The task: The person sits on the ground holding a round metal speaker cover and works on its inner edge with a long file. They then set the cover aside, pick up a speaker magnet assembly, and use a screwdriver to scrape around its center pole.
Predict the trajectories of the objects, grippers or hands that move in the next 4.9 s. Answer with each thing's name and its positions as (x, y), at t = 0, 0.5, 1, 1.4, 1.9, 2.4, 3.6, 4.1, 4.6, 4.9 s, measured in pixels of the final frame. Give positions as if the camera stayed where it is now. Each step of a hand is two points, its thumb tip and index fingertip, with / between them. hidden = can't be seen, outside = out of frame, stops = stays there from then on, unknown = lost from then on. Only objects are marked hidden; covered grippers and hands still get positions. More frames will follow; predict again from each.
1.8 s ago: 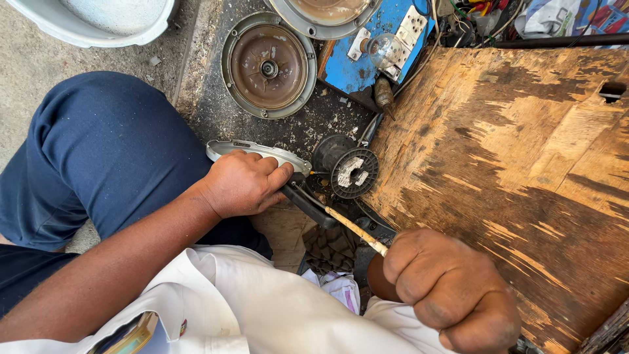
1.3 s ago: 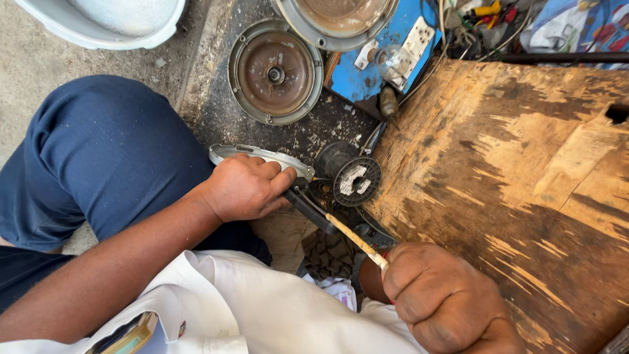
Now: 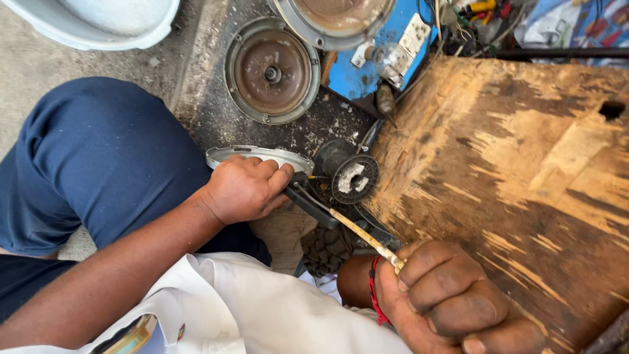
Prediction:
pressure cooker lid with black handle: (262, 158) (260, 188) (262, 226) (258, 235) (204, 226) (180, 219) hidden hidden hidden hidden
long screwdriver with pale handle: (362, 234) (396, 268) (313, 251) (317, 255) (256, 234) stops
left hand: (285, 195)/(287, 168) (281, 204)/(285, 176) (260, 213)/(261, 205) (253, 221)/(259, 211) (218, 229)/(227, 213) (121, 276)/(94, 266) outside outside outside outside
right hand: (456, 341)/(486, 342) outside (283, 270)/(298, 247) (285, 278)/(300, 252) (265, 232)/(259, 208) (208, 239)/(218, 226) unknown

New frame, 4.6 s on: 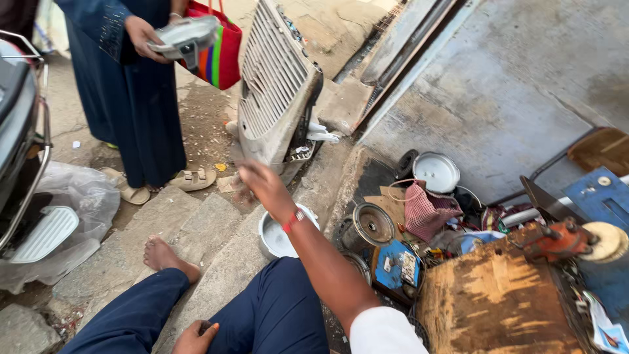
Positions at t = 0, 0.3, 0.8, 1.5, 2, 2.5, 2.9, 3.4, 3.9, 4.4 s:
long screwdriver with pale handle: outside outside outside outside outside outside (374, 332) (380, 327) (385, 305) (385, 306)
green-handled screwdriver: (374, 351) (374, 351) (374, 351) (374, 351) (374, 351) (374, 351) (363, 342) (372, 326) (377, 301) (391, 291)
left hand: (233, 311)/(219, 315) (234, 311)/(224, 312) (230, 318)/(223, 319) (238, 322)/(233, 321) (243, 322)/(235, 321) (242, 326)/(237, 323) (243, 326)/(237, 324) (238, 325)/(232, 324) (240, 319)/(235, 316) (218, 318)/(213, 310)
right hand: (238, 165)/(231, 157) (349, 288)/(346, 286) outside outside outside outside (382, 336)/(378, 334) (373, 318)/(370, 317) (381, 294)/(393, 297) (354, 288)/(354, 279)

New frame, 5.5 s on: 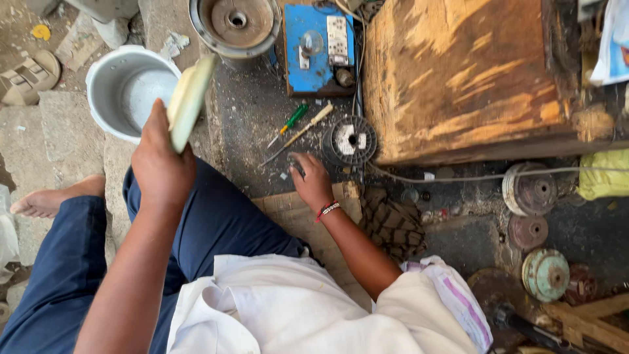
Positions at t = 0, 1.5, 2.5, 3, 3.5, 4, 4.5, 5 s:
long screwdriver with pale handle: (302, 132) (386, 225) hidden hidden hidden hidden hidden hidden
green-handled screwdriver: (289, 124) (396, 221) (416, 203) stops
round metal housing with brown center: (191, 101) (93, 257) (186, 183) (263, 154) (263, 146) (258, 137) (262, 144) (266, 145)
dark striped rag: (392, 224) (392, 224) (396, 235) (355, 225) (282, 164) (342, 203) (289, 149) (259, 153)
small flat metal file: (298, 168) (426, 196) hidden hidden hidden hidden hidden hidden
left hand: (180, 143)/(152, 104) (85, 268)/(81, 262) (171, 227)/(165, 210) (250, 164)/(249, 150) (246, 142)/(243, 126) (242, 136)/(230, 118) (244, 136)/(236, 120) (247, 138)/(243, 126)
right hand: (288, 164)/(286, 147) (401, 195)/(403, 190) (411, 218)/(409, 205) (366, 227)/(368, 220) (267, 141)/(271, 125) (249, 166)/(237, 152) (271, 116)/(262, 97) (244, 148)/(230, 141)

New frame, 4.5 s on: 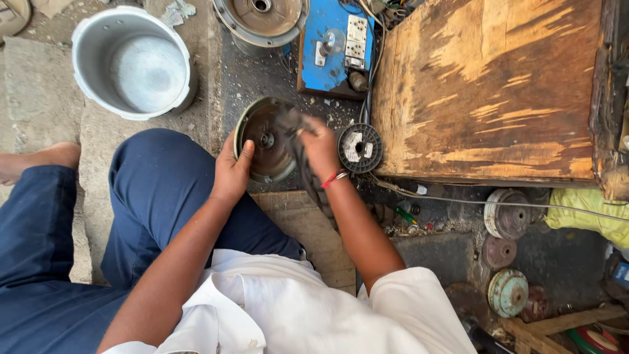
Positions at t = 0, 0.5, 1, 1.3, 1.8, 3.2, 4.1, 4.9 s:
green-handled screwdriver: (407, 216) (407, 216) (407, 216) (407, 216) (407, 216) (407, 216) (403, 213) (313, 170)
round metal housing with brown center: (267, 140) (271, 140) (273, 150) (269, 146) (252, 133) (266, 144) (264, 144) (260, 143)
dark striped rag: (300, 152) (267, 152) (280, 150) (279, 173) (315, 197) (320, 193) (332, 222) (332, 222)
left hand: (255, 132)/(247, 112) (257, 135)/(252, 119) (256, 138)/(250, 124) (252, 136)/(244, 120) (236, 133)/(227, 116) (243, 141)/(238, 125) (239, 142)/(241, 130) (218, 141)/(233, 130)
right hand: (288, 117)/(282, 95) (256, 146)/(242, 137) (279, 150)/(273, 145) (274, 163)/(263, 155) (299, 157)/(296, 154) (274, 144)/(276, 135) (404, 215)/(414, 201) (337, 184)/(329, 170)

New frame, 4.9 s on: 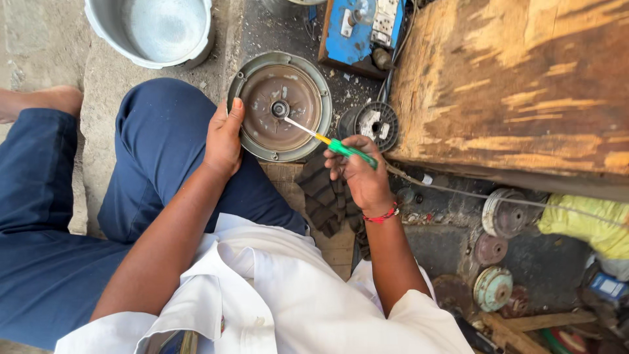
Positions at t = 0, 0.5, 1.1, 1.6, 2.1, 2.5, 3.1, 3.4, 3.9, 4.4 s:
green-handled screwdriver: (329, 143) (310, 120) (299, 128) (304, 130) (307, 125) (311, 120) (316, 132) (315, 130) (321, 128) (314, 132)
round metal housing with brown center: (280, 107) (277, 99) (274, 98) (277, 104) (279, 106) (281, 111) (287, 131) (289, 132) (291, 129) (280, 124)
left hand: (238, 98)/(252, 89) (240, 99)/(249, 88) (246, 102)/(242, 82) (250, 104)/(245, 82) (250, 103)/(248, 83) (250, 100)/(254, 85) (256, 110)/(265, 100) (256, 111)/(264, 99) (258, 116)/(263, 97) (241, 110)/(252, 101)
right hand: (356, 157)/(349, 142) (331, 133)/(330, 125) (308, 140)/(312, 130) (312, 142)/(313, 131) (316, 137)/(316, 125) (321, 134)/(318, 120) (327, 146)/(320, 132) (331, 144)/(319, 131) (330, 143)/(325, 131) (320, 149)/(319, 137)

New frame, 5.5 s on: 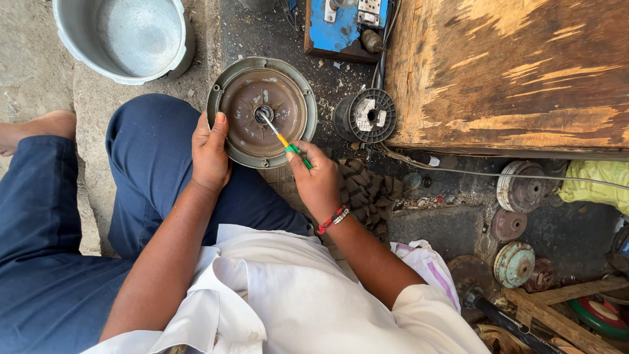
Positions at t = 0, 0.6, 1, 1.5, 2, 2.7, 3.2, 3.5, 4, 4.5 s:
green-handled screwdriver: (287, 145) (287, 142) (293, 135) (293, 133) (283, 126) (280, 127) (290, 126) stops
round metal housing with brown center: (262, 113) (260, 112) (263, 113) (262, 114) (267, 115) (265, 114) (272, 121) (273, 125) stops
left hand: (220, 116)/(228, 102) (219, 115)/(226, 101) (219, 114)/(225, 99) (221, 114)/(227, 98) (231, 110)/(232, 92) (233, 110)/(232, 91) (246, 116)/(241, 94) (251, 120)/(245, 99) stops
right hand: (289, 152)/(293, 144) (291, 150)/(295, 140) (297, 143)/(298, 134) (297, 140)/(301, 130) (296, 143)/(290, 129) (289, 145)/(285, 131) (302, 141)/(297, 131) (311, 141)/(306, 137) (302, 140)/(298, 131) (307, 140)/(300, 133)

